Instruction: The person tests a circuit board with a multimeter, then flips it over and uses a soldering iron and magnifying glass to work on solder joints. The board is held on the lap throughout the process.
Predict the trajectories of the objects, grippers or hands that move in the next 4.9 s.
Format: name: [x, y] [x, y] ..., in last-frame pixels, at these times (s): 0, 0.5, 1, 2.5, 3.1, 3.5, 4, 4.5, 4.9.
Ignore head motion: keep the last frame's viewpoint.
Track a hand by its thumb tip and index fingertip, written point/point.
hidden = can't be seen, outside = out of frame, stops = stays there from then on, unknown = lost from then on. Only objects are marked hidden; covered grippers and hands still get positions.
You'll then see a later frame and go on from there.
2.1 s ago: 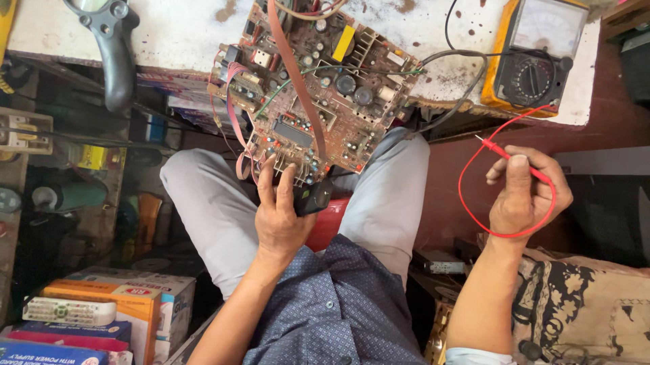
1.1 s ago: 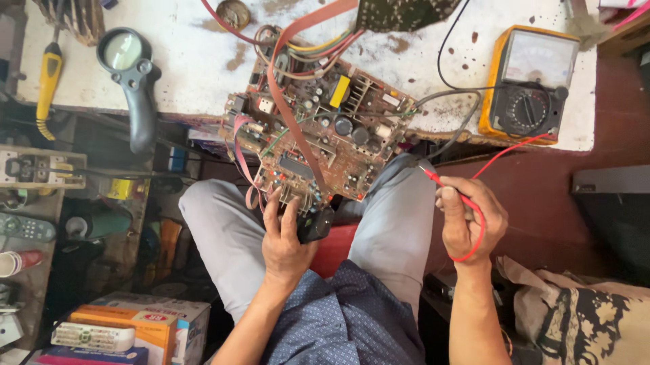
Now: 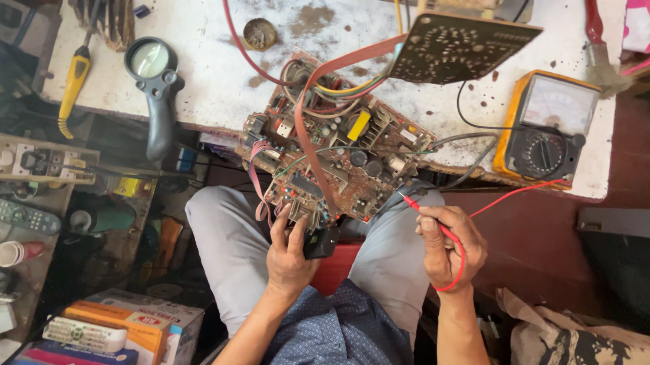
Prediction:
TV circuit board: [333, 150] [343, 149] [347, 150] [354, 142] [349, 141] [348, 143] [351, 140] stops
red multimeter probe: [417, 208] [403, 200] [365, 162] [375, 188] [372, 187] [372, 184] [375, 180] [386, 164] [367, 161]
black remote with green buttons: [320, 241] [326, 242] [328, 242] [335, 238] [334, 238] [333, 238] [336, 237] stops
left hand: [318, 240]/[304, 216] [323, 240]/[309, 216] [326, 243]/[312, 216] [332, 238]/[317, 211] [331, 238]/[317, 212] [330, 236]/[315, 211] [332, 236]/[318, 210] stops
right hand: [427, 215]/[426, 210] [411, 211]/[411, 201] [370, 182]/[373, 163] [380, 200]/[381, 186] [376, 200]/[378, 186] [378, 199]/[379, 183] [382, 196]/[386, 181] [392, 185]/[401, 170] [374, 180]/[376, 163]

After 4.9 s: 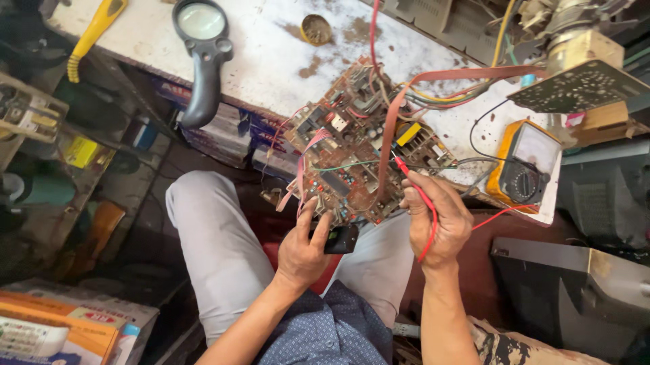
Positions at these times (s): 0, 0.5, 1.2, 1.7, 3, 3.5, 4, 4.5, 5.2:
TV circuit board: [368, 147] [358, 155] [349, 159] [350, 158] [338, 161] [337, 160] [353, 157] [353, 158] [357, 152]
red multimeter probe: [405, 169] [407, 164] [386, 128] [382, 126] [385, 126] [384, 126] [470, 147] [461, 174] [493, 227]
black remote with green buttons: [339, 239] [334, 241] [326, 241] [326, 241] [323, 241] [323, 240] [326, 241] [327, 240] [330, 244]
left hand: [326, 238]/[328, 211] [325, 238]/[322, 212] [323, 239]/[315, 213] [325, 240]/[316, 213] [322, 240]/[313, 213] [321, 240]/[314, 212] [325, 236]/[316, 210] [327, 238]/[318, 210] [330, 246]/[321, 210]
right hand: [408, 187]/[413, 172] [412, 176]/[416, 165] [384, 133]/[390, 125] [382, 131]/[385, 123] [384, 129]/[384, 121] [380, 130]/[381, 123] [486, 158]/[481, 151] [474, 183]/[474, 177] [506, 236]/[501, 232]

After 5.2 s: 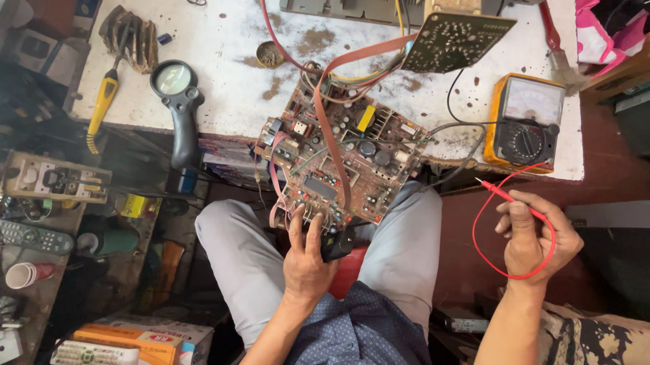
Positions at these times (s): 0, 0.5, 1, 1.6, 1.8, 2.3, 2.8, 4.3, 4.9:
TV circuit board: [343, 150] [344, 149] [344, 152] [344, 153] [342, 154] [330, 153] [343, 149] [342, 155] [342, 155]
red multimeter probe: [502, 194] [465, 153] [381, 96] [378, 95] [380, 97] [376, 100] [549, 138] hidden [531, 244]
black remote with green buttons: [336, 243] [334, 239] [337, 240] [338, 240] [337, 241] [332, 243] [337, 244] outside hidden
left hand: [339, 245]/[318, 212] [337, 243]/[316, 211] [335, 244]/[318, 212] [336, 242]/[318, 212] [336, 243]/[318, 213] [335, 243]/[314, 215] [336, 245]/[317, 210] outside unknown
right hand: [516, 201]/[513, 197] [478, 166]/[475, 153] [380, 95]/[382, 90] [377, 96]/[380, 90] [377, 98]/[377, 92] [376, 103]/[377, 94] [559, 156]/[553, 142] [520, 201]/[532, 194] [513, 250]/[523, 241]

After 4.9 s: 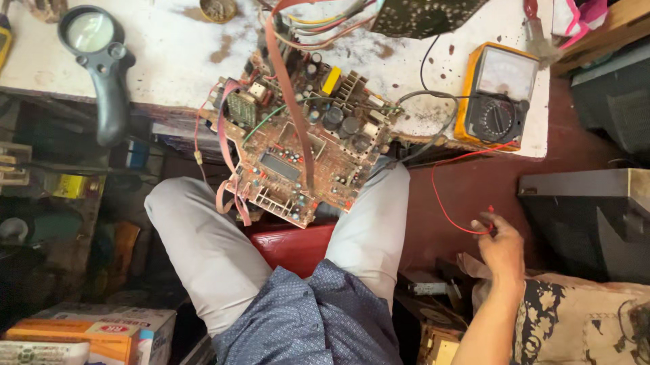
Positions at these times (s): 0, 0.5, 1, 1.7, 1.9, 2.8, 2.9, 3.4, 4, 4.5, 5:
TV circuit board: [303, 130] [303, 130] [303, 130] [303, 130] [303, 130] [301, 121] [300, 120] [308, 124] [313, 121] [308, 127] [309, 129]
right hand: [474, 224]/[484, 215] [487, 193]/[488, 191] [504, 193]/[500, 189] [551, 264]/[547, 230] [572, 232]/[550, 219] [267, 209]/[256, 170] [265, 206]/[256, 168] [283, 197]/[281, 182] [285, 207]/[283, 192] [277, 217]/[267, 196] [279, 216]/[268, 196]

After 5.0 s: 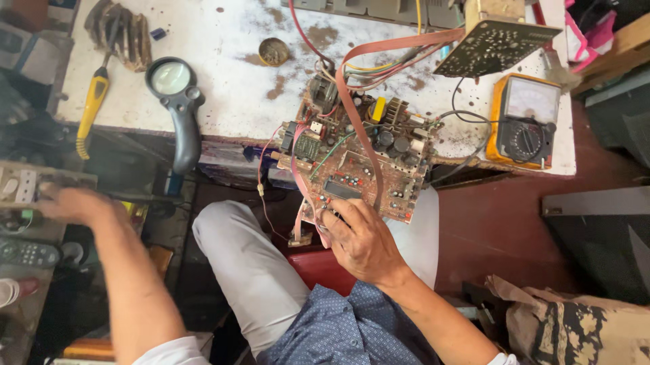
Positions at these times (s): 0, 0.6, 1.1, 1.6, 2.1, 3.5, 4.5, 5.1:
TV circuit board: [360, 152] [358, 146] [361, 171] [367, 164] [367, 89] [364, 121] [382, 120] [387, 118]
black power plug with cord: [49, 191] [157, 296] hidden hidden hidden hidden hidden hidden
left hand: [22, 180]/[23, 176] [164, 272]/[145, 287] [238, 199]/[248, 188] [234, 145]/[285, 104] [281, 27]/[324, 24] [346, 194]/[345, 182] [375, 189]/[376, 182] [378, 190]/[377, 180]
right hand: [330, 233]/[324, 213] [328, 222]/[324, 195] [348, 239]/[358, 220] [475, 206]/[481, 151] [460, 103]/[461, 81] [439, 149]/[448, 124] [554, 41]/[542, 49] [541, 73]/[541, 45]

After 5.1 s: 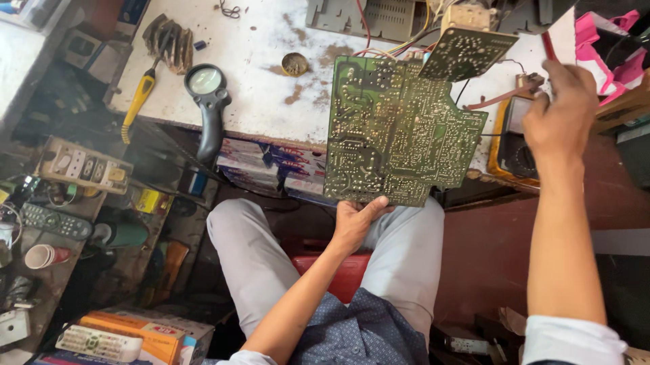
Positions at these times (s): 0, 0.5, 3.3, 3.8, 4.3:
TV circuit board: [396, 132] [400, 128] [420, 135] hidden hidden
left hand: [382, 199]/[383, 190] [382, 207]/[383, 196] outside outside outside
right hand: [546, 96]/[546, 69] [503, 165]/[510, 152] [421, 230]/[422, 227] unknown

